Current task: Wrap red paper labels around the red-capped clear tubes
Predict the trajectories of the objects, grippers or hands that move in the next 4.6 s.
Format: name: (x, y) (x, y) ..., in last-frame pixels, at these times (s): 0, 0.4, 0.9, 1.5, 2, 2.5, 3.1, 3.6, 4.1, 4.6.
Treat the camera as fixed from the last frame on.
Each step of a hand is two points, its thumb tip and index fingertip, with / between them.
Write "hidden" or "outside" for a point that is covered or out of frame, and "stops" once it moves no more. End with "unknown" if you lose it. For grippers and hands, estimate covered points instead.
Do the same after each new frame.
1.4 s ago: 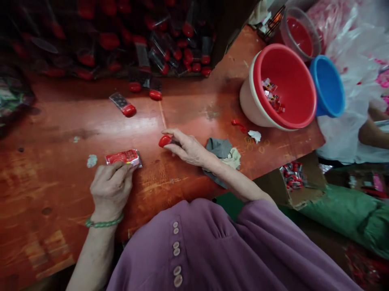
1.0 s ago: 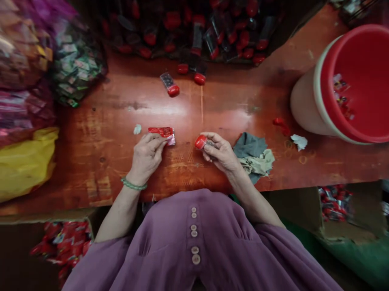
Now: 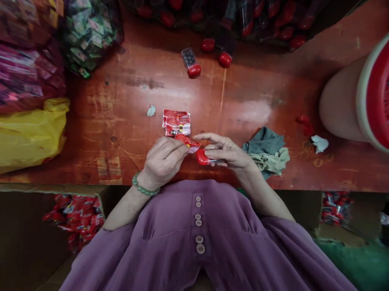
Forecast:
red-capped clear tube: (207, 158) (206, 154) (205, 152) (205, 154) (205, 148) (194, 145) (194, 138) (194, 142) (187, 143) (186, 141)
red printed label sleeve: (186, 143) (186, 146) hidden hidden (186, 134) (176, 138) (178, 130) (171, 126) (164, 132) (166, 129)
left hand: (188, 150)/(191, 151) (188, 157)/(195, 154) (193, 156)/(201, 154) (195, 158)/(203, 154) (185, 154)/(172, 125) (188, 142)/(188, 142) (190, 135)/(188, 133) (183, 132)/(184, 136) (174, 133)/(177, 133) (177, 138)/(179, 142)
right hand: (204, 154)/(192, 139) (203, 150)/(195, 145) (202, 148)/(197, 145) (202, 148)/(196, 146) (203, 141)/(199, 138) (187, 150)/(187, 136) (191, 145)/(189, 133) (192, 148)/(188, 135) (187, 150)/(184, 142) (185, 147)/(183, 143)

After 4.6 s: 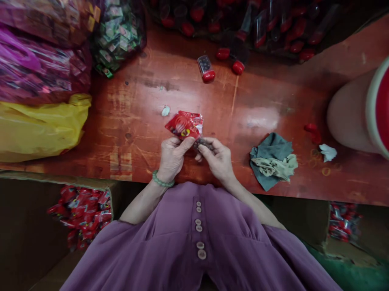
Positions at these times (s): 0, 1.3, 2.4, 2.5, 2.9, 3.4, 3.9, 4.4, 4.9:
red-capped clear tube: (199, 141) (191, 133) (179, 152) (178, 153) (179, 152) (184, 155) (179, 159) (185, 154) (187, 151)
red printed label sleeve: (182, 128) (175, 119) (157, 141) (158, 143) (157, 141) (166, 141) (163, 146) (168, 144) (170, 142)
left hand: (193, 136)/(193, 141) (186, 126)/(189, 127) (172, 149)/(176, 144) (171, 151)/(177, 146) (170, 149)/(173, 143) (155, 150)/(169, 140) (168, 154)/(174, 149) (174, 150)/(176, 147) (169, 143)/(173, 148)
right hand: (199, 146)/(196, 143) (186, 137)/(185, 136) (178, 159)/(175, 154) (178, 161)/(174, 155) (175, 158)/(174, 154) (184, 151)/(177, 143) (182, 162)/(175, 159) (181, 159)/(178, 146) (183, 155)/(180, 143)

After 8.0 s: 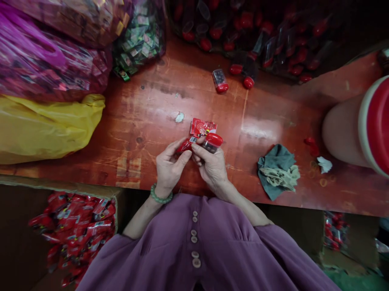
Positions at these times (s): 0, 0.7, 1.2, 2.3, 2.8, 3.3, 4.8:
red-capped clear tube: (212, 143) (214, 143) (216, 145) (224, 141) (228, 142) (223, 147) (227, 157)
red printed label sleeve: (187, 145) (187, 144) (189, 146) (192, 150) (190, 150) (189, 148) (195, 154)
left hand: (190, 150)/(190, 141) (185, 144)/(189, 142) (187, 146)/(191, 144) (191, 151)/(194, 148) (189, 150)/(191, 150) (188, 147)/(191, 148) (201, 157)/(198, 145)
right hand: (192, 145)/(197, 143) (195, 145)/(201, 141) (201, 146)/(205, 143) (205, 143)/(210, 144) (208, 144)/(213, 142) (203, 147)/(207, 150) (207, 148)/(211, 151)

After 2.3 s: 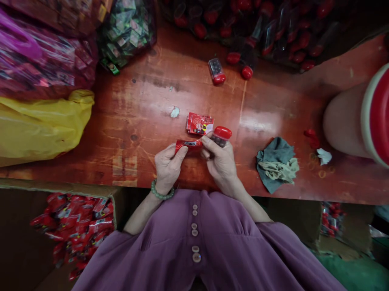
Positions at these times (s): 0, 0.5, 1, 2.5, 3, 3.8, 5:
red-capped clear tube: (221, 137) (225, 137) (220, 143) (224, 153) (218, 159) (222, 156) (223, 154)
red printed label sleeve: (188, 146) (187, 147) (185, 145) (191, 151) (193, 155) (195, 161) (193, 161)
left hand: (187, 148)/(190, 144) (185, 146)/(188, 146) (183, 144)/(187, 144) (196, 154)/(194, 141) (202, 153)/(201, 152) (203, 159)/(198, 162) (196, 162)/(199, 163)
right hand: (201, 139)/(206, 139) (204, 140)/(210, 138) (199, 143)/(203, 146) (203, 144)/(207, 147) (204, 154)/(202, 155) (201, 155)/(209, 155) (205, 158)/(205, 155)

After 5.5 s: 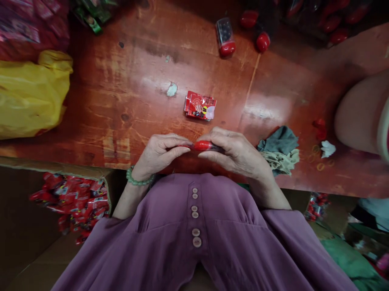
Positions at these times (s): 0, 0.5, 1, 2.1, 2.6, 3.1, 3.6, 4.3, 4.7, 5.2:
red-capped clear tube: (208, 146) (203, 150) (202, 148) (199, 139) (200, 135) (199, 135) (199, 136) (195, 132) (194, 130) (200, 124)
red printed label sleeve: (184, 146) (185, 149) (184, 148) (183, 131) (188, 124) (187, 123) (186, 125) (179, 115) (172, 118) (182, 104)
left hand: (191, 149)/(195, 148) (194, 152)/(197, 153) (198, 152)/(195, 158) (195, 138)/(195, 141) (199, 134)/(196, 136) (191, 129)/(193, 137) (199, 134)/(195, 134) (190, 126)/(191, 125) (188, 125)/(186, 123) (195, 122)/(195, 127)
right hand: (199, 156)/(195, 148) (198, 156)/(193, 150) (196, 157)/(188, 150) (196, 134)/(192, 134) (197, 133)/(193, 128) (201, 130)/(195, 127) (201, 135)/(197, 129) (196, 132)/(189, 123) (193, 137)/(190, 126) (197, 130)/(195, 124)

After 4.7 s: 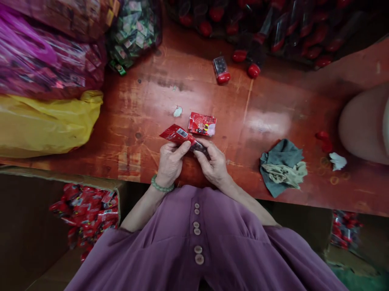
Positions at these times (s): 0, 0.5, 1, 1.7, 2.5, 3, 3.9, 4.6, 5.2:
red-capped clear tube: (197, 145) (201, 140) (197, 141) (195, 140) (194, 141) (195, 138) (192, 139) (196, 141) (196, 141)
red printed label sleeve: (177, 136) (186, 125) (184, 125) (184, 125) (184, 128) (184, 126) (175, 126) (178, 128) (183, 123)
left hand: (191, 141)/(190, 140) (197, 139)/(198, 143) (192, 133)/(193, 135) (182, 132)/(192, 141) (184, 128)/(190, 139) (185, 125)/(189, 136) (187, 131)/(186, 135) (191, 134)/(191, 134) (194, 133)/(194, 140)
right hand: (196, 151)/(193, 141) (199, 145)/(198, 140) (193, 146)/(195, 140) (198, 140)/(193, 129) (198, 140)/(195, 131) (200, 138)/(197, 129) (193, 139)/(190, 132) (191, 145)/(191, 133) (200, 141)/(197, 128)

